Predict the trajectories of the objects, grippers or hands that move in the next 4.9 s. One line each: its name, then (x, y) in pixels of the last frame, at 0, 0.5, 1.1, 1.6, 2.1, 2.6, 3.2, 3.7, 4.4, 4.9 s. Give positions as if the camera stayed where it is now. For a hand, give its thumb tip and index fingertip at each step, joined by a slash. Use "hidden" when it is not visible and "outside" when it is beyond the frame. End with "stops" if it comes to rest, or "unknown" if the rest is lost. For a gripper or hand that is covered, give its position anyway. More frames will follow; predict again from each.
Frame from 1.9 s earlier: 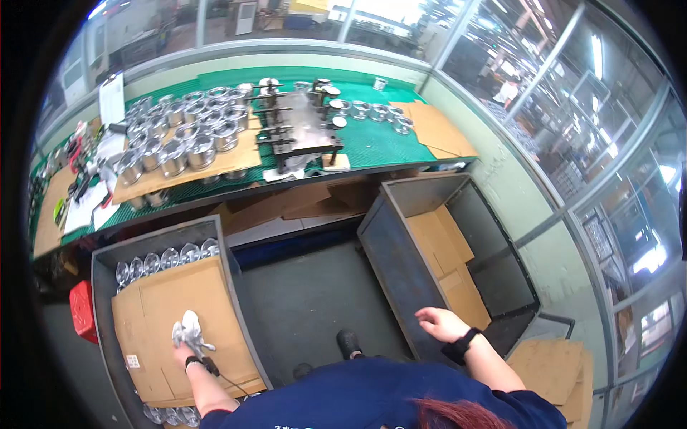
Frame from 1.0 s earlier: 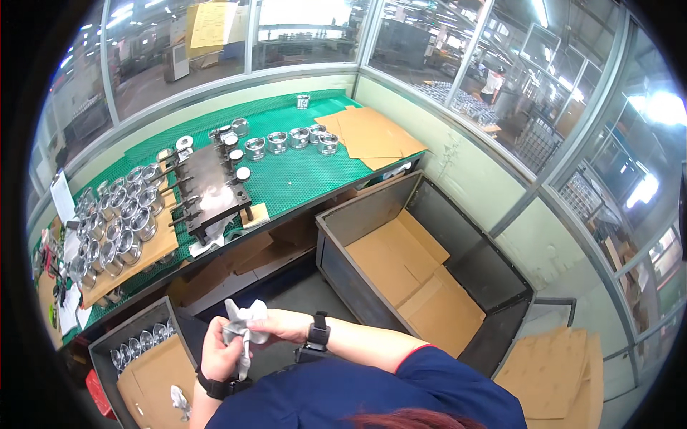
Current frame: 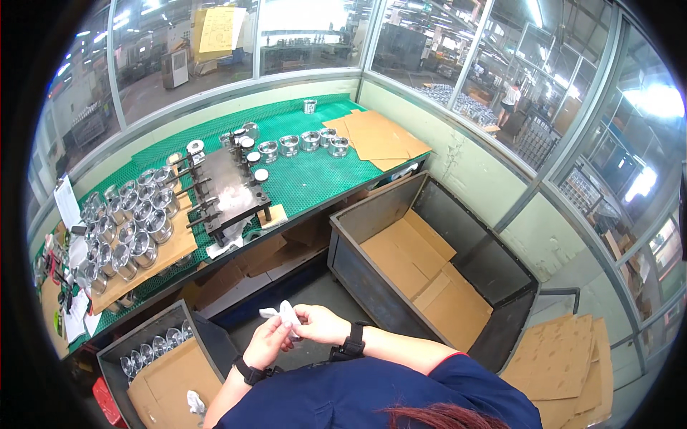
white work glove: (284, 317) (285, 318) (286, 319) (284, 287) (288, 286) (296, 277) hidden hidden hidden hidden
left hand: (286, 322)/(294, 325) (291, 325)/(287, 316) (279, 315)/(272, 314) (294, 304)/(290, 309) (310, 311)/(301, 319) (319, 313)/(310, 319) (300, 316)/(299, 320) (295, 310)/(302, 299) (230, 352)/(223, 347) (240, 418)/(215, 417)
right hand: (288, 327)/(283, 322) (294, 327)/(294, 323) (303, 321)/(300, 310) (295, 303)/(296, 307) (275, 278)/(265, 280) (290, 258)/(268, 271) (301, 235)/(263, 259) (282, 259)/(236, 315) (299, 279)/(279, 297) (355, 283)/(351, 289)

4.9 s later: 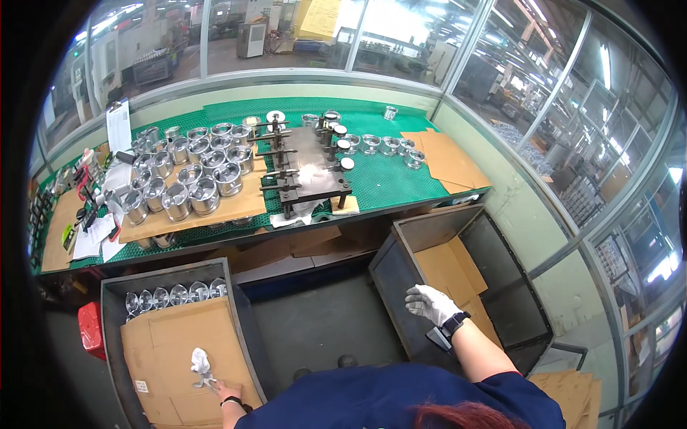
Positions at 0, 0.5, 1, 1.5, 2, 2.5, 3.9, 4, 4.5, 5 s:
white work glove: (202, 367) (200, 362) (359, 283) (376, 299) (386, 271) (411, 280) (399, 290) (387, 285) (375, 271) (378, 264)
left hand: (238, 388)/(211, 380) (211, 365)/(207, 368) (312, 295)/(313, 291) (333, 270)/(338, 263) (345, 288)/(350, 287) (333, 285)/(336, 280) (366, 305)/(354, 308) (359, 299)/(359, 296) (383, 273)/(382, 272) (375, 261)/(373, 226)
right hand: (417, 287)/(410, 291) (410, 274)/(406, 278) (366, 255)/(359, 253) (376, 296)/(355, 279) (399, 262)/(378, 245) (384, 284)/(389, 282) (375, 294)/(369, 297) (365, 312)/(370, 314) (356, 321)/(359, 318) (350, 322)/(353, 318)

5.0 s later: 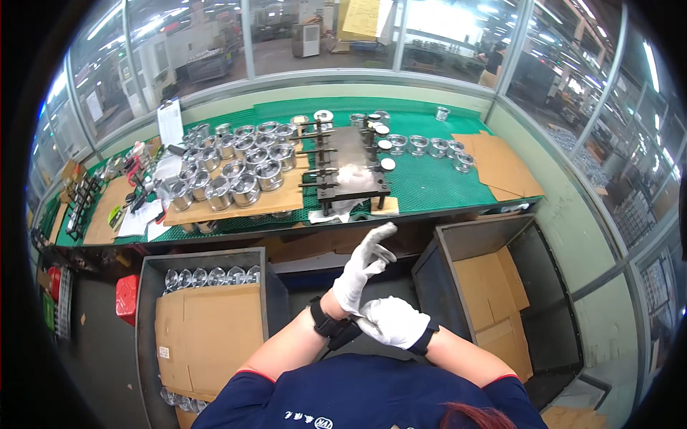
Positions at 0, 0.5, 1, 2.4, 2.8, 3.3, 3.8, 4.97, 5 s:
white work glove: (362, 268) (339, 257) hidden hidden hidden hidden hidden hidden hidden
left hand: (386, 265)/(392, 230) (340, 241)/(346, 205) (376, 296)/(376, 279) (367, 305)/(362, 293) (361, 287)/(356, 281) (380, 262)/(373, 254) (397, 256)/(393, 250) (336, 240)/(332, 240) (332, 238)/(327, 238)
right hand: (358, 322)/(364, 319) (352, 325)/(357, 320) (359, 309)/(360, 292) (351, 313)/(354, 312) (348, 287)/(354, 291) (378, 233)/(384, 233) (396, 225)/(398, 225) (345, 229)/(344, 223) (343, 228)/(341, 224)

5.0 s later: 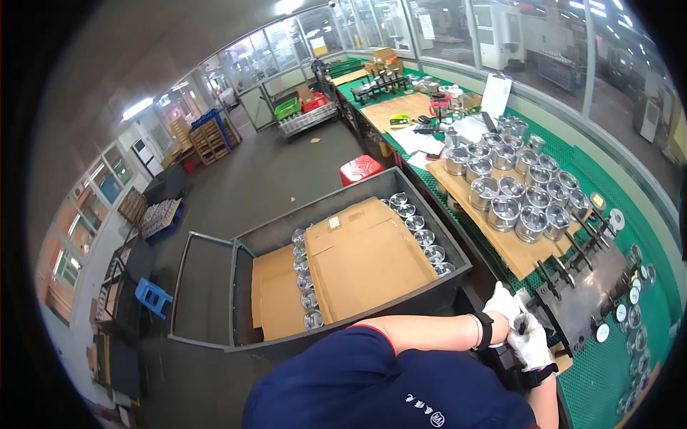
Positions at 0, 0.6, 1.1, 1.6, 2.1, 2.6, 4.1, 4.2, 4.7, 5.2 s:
shiny metal piston: (531, 224) (531, 224) (531, 224) (531, 224) (531, 224) (534, 222) (584, 312) (584, 312) (588, 304) (590, 303)
left hand: (506, 324)/(504, 319) (517, 303)/(520, 290) (520, 322)/(522, 302) (521, 307)/(523, 296) (518, 260)/(518, 231) (544, 242)/(537, 236) (567, 314)/(586, 301) (568, 313)/(587, 300) (572, 309)/(590, 296) (575, 309)/(592, 295)
right hand: (512, 333)/(515, 329) (504, 323)/(506, 319) (518, 307)/(516, 301) (496, 302)/(495, 298) (504, 330)/(505, 328) (567, 369)/(565, 365) (566, 338)/(578, 330) (563, 337)/(575, 332) (567, 333)/(581, 328) (568, 330)/(581, 328)

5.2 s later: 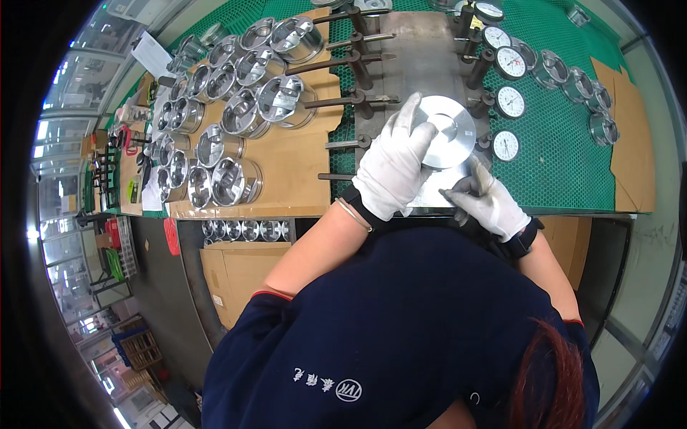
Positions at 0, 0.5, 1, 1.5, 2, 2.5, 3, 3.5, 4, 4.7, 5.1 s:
shiny metal piston: (442, 134) (443, 133) (439, 119) (441, 116) (442, 116) (438, 113) (440, 114) (441, 101) (443, 101) (439, 100) (437, 94)
left hand: (428, 166)/(434, 131) (427, 164)/(434, 128) (426, 125)/(433, 100) (423, 128)/(435, 99) (435, 140)/(437, 95) (430, 80)/(417, 65) (431, 129)/(435, 86) (427, 109)/(436, 75) (437, 114)/(441, 73) (422, 125)/(419, 57) (430, 120)/(423, 51)
right hand: (450, 196)/(464, 153) (450, 194)/(467, 155) (435, 183)/(467, 126) (436, 178)/(470, 128) (442, 175)/(469, 127) (443, 177)/(466, 132) (440, 183)/(468, 128) unknown

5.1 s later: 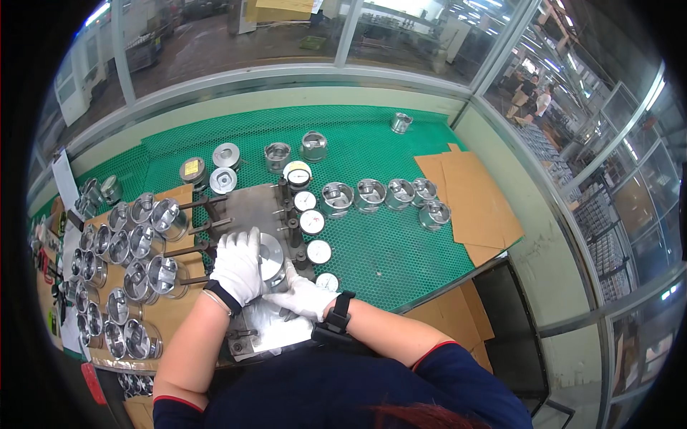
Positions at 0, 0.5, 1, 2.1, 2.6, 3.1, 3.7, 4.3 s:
shiny metal piston: (265, 262) (262, 247) (266, 237) (265, 238) (265, 237) (256, 223) (256, 219) (257, 214)
left hand: (268, 281)/(252, 229) (262, 268)/(251, 219) (264, 262)/(254, 213) (265, 260)/(251, 212) (265, 262)/(253, 216) (273, 235)/(252, 228) (261, 238)/(252, 214) (263, 232)/(253, 208)
right hand: (265, 297)/(291, 258) (262, 291)/(286, 239) (270, 281)/(284, 241) (265, 281)/(288, 241) (275, 280)/(294, 239) (369, 282)/(384, 260) unknown

